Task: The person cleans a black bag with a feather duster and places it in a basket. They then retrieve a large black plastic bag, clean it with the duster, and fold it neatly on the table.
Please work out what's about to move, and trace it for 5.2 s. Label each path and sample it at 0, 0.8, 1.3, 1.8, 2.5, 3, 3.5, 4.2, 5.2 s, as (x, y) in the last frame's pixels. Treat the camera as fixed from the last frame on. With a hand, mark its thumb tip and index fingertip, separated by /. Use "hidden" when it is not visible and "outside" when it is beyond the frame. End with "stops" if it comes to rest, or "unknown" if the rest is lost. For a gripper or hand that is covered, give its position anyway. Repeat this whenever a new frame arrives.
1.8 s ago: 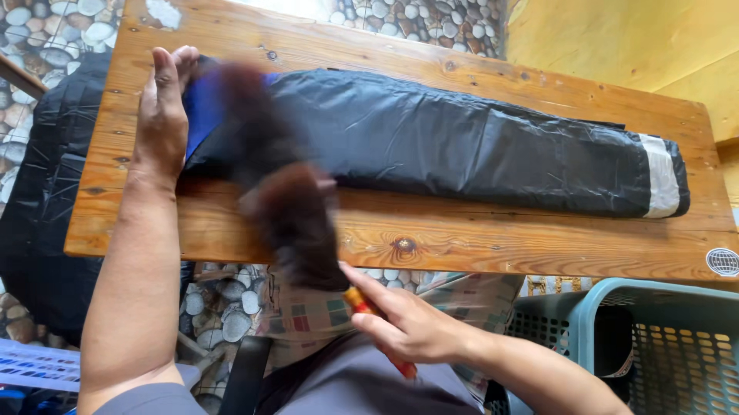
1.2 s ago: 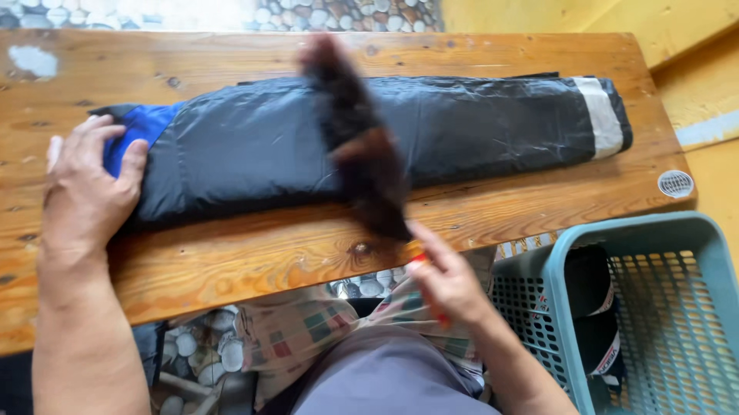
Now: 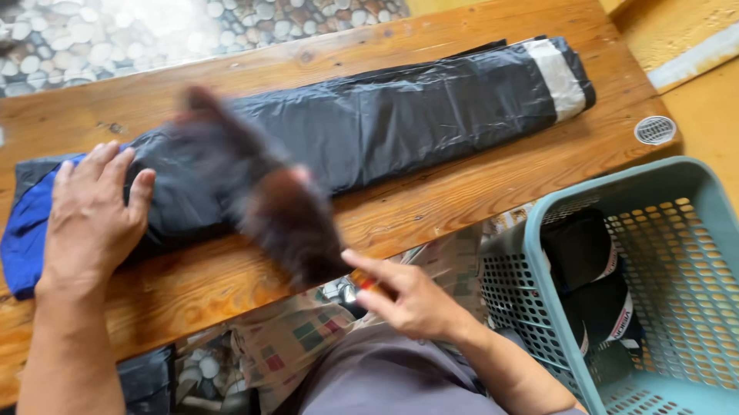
feather duster with orange handle: (289, 221) (222, 239) (377, 118) (603, 54) (600, 55) (600, 55) (600, 55) hidden hidden
left hand: (147, 178)/(126, 156) outside (28, 194)/(22, 195) (144, 149)/(122, 134) (231, 137)/(207, 117) (230, 142)/(204, 117) (62, 134)/(65, 116) (49, 172)/(30, 163) outside
right hand: (367, 289)/(353, 249) (261, 334)/(245, 288) (430, 178)/(424, 145) (613, 103)/(616, 80) (477, 65)/(478, 31) (478, 60)/(480, 47) (560, 19)/(550, 12) unknown

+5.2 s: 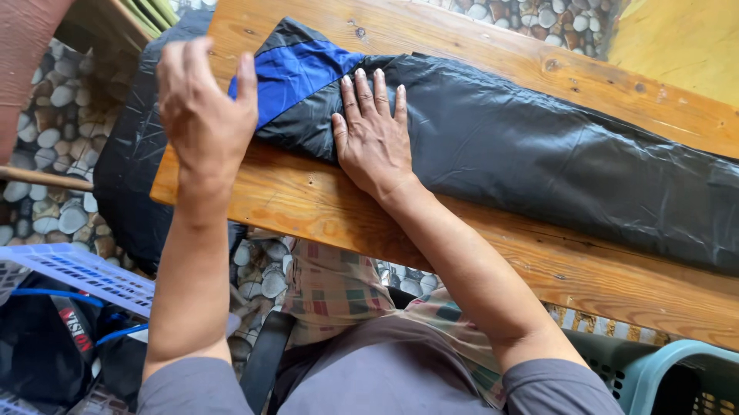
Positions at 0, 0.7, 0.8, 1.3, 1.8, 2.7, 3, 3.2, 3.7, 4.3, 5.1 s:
large black plastic bag with blue and silver panels: (525, 148) (526, 152) (527, 152) (532, 153) (546, 157) (559, 163) (558, 163) (560, 162) (562, 165) (574, 173) (613, 177)
left hand: (245, 57)/(215, 54) (316, 130)/(283, 126) (330, 130)/(277, 113) (334, 134)/(302, 98) (333, 155)/(360, 98) (395, 159)/(402, 107) (392, 166)/(403, 109) (377, 166)/(380, 99) (371, 135)/(342, 115) (409, 156)/(386, 102) (444, 183)/(468, 136)
right hand: (334, 119)/(344, 80) (334, 119)/(346, 81) (335, 119)/(346, 81) (341, 119)/(343, 85) (429, 56)/(416, 64) (371, 99)/(389, 56) (371, 100)/(384, 70) (377, 99)/(386, 67) (389, 96)/(401, 63) (443, 93)/(433, 60) (506, 118)/(523, 91)

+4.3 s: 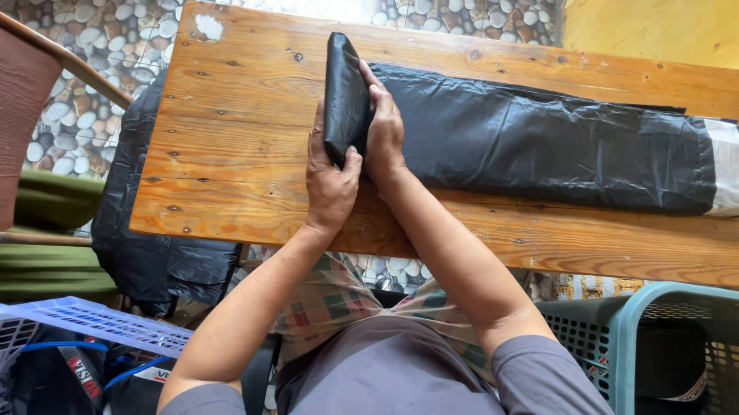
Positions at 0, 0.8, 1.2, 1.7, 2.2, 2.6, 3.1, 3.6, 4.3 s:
large black plastic bag with blue and silver panels: (520, 144) (557, 142) (554, 144) (553, 140) (554, 137) (548, 140) (549, 140) (558, 142) (563, 142)
left hand: (351, 150)/(318, 105) (392, 171)/(399, 123) (386, 178)/(403, 139) (429, 125)/(429, 83) (426, 130)/(425, 94) (426, 128)/(424, 93) (419, 127)/(411, 92) (384, 142)/(360, 136) (419, 149)/(383, 131)
right hand: (373, 91)/(360, 65) (431, 102)/(444, 77) (432, 123)/(437, 91) (431, 128)/(436, 100) (431, 129)/(436, 103) (427, 142)/(434, 112) (422, 145)/(428, 111) (428, 143)/(432, 110) (439, 137)/(441, 106)

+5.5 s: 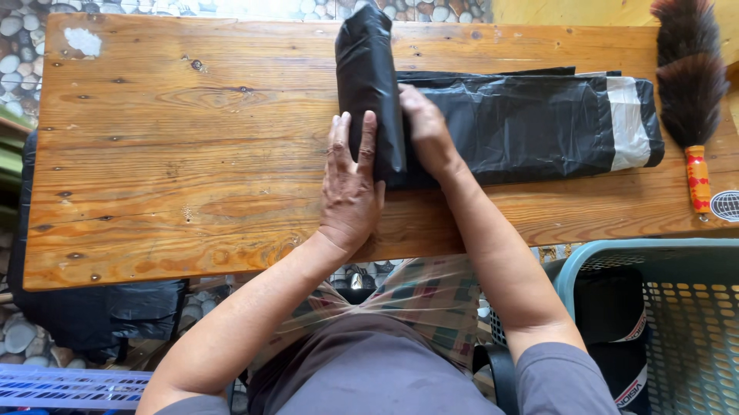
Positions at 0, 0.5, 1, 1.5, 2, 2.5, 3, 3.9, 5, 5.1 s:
feather duster with orange handle: (693, 108) (693, 108) (693, 108) (693, 108) (693, 108) (693, 108) (697, 93) (695, 106) stops
large black plastic bag with blue and silver panels: (491, 127) (498, 123) (492, 125) (492, 121) (497, 121) (482, 128) (479, 125) (478, 122) (442, 124) (443, 123)
left hand: (377, 182)/(373, 117) (371, 172)/(381, 126) (405, 157)/(389, 102) (405, 134)/(385, 88) (412, 139)/(419, 91) (415, 137)/(410, 97) (415, 138)/(411, 97) (418, 136)/(411, 98) (419, 138)/(417, 93) (422, 139)/(424, 94)
right hand: (405, 98)/(384, 85) (420, 106)/(422, 80) (421, 121)/(420, 80) (416, 123)/(414, 88) (425, 115)/(424, 84) (524, 104)/(528, 79) (668, 112)/(697, 106) (575, 142)/(574, 153) (499, 174)/(500, 118) (494, 168)/(488, 121)

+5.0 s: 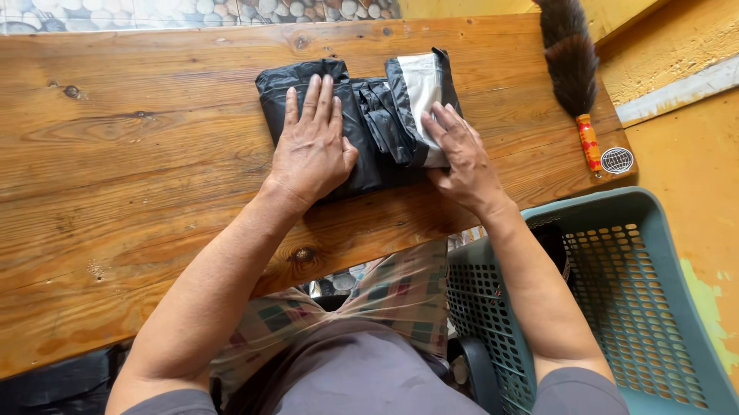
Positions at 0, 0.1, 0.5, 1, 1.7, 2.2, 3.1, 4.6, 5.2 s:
large black plastic bag with blue and silver panels: (367, 127) (368, 126) (372, 126) (375, 122) (369, 118) (371, 114) (373, 119) (370, 115) (328, 106)
left hand: (347, 145)/(337, 99) (350, 145)/(343, 99) (369, 202)/(359, 123) (369, 196)/(376, 121) (374, 198)/(376, 135) (382, 192)/(389, 124) (382, 197)/(384, 143) (379, 201)/(376, 135) (342, 137)/(342, 127)
right hand: (429, 168)/(421, 115) (424, 162)/(410, 119) (422, 161)/(397, 133) (423, 161)/(388, 137) (409, 141)/(409, 99) (383, 150)/(380, 110) (432, 94)/(440, 65) (400, 149)/(423, 136) (363, 168)/(365, 121)

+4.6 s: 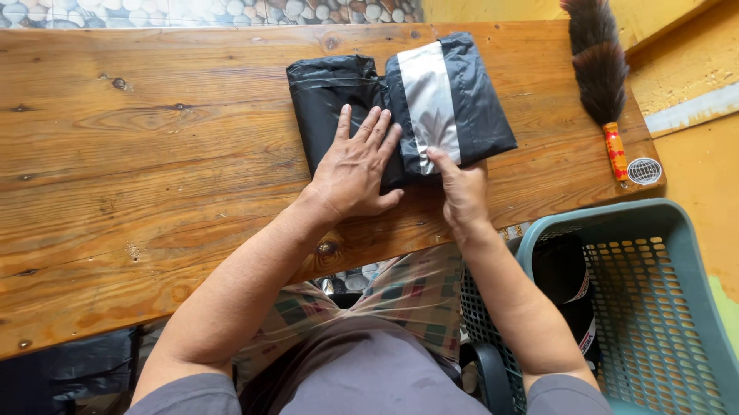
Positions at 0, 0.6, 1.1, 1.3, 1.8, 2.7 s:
large black plastic bag with blue and silver panels: (395, 113) (355, 102) (337, 118) (346, 114) (392, 119) (400, 133)
left hand: (400, 198)/(400, 132) (366, 133)/(366, 124) (336, 97)/(274, 77) (340, 96)/(273, 67) (378, 106)/(358, 85) (387, 127)/(365, 100)
right hand: (422, 147)/(445, 136) (386, 164)/(392, 117) (376, 178)/(347, 138) (405, 137)/(408, 109) (416, 132)/(431, 121) (438, 120)/(457, 113)

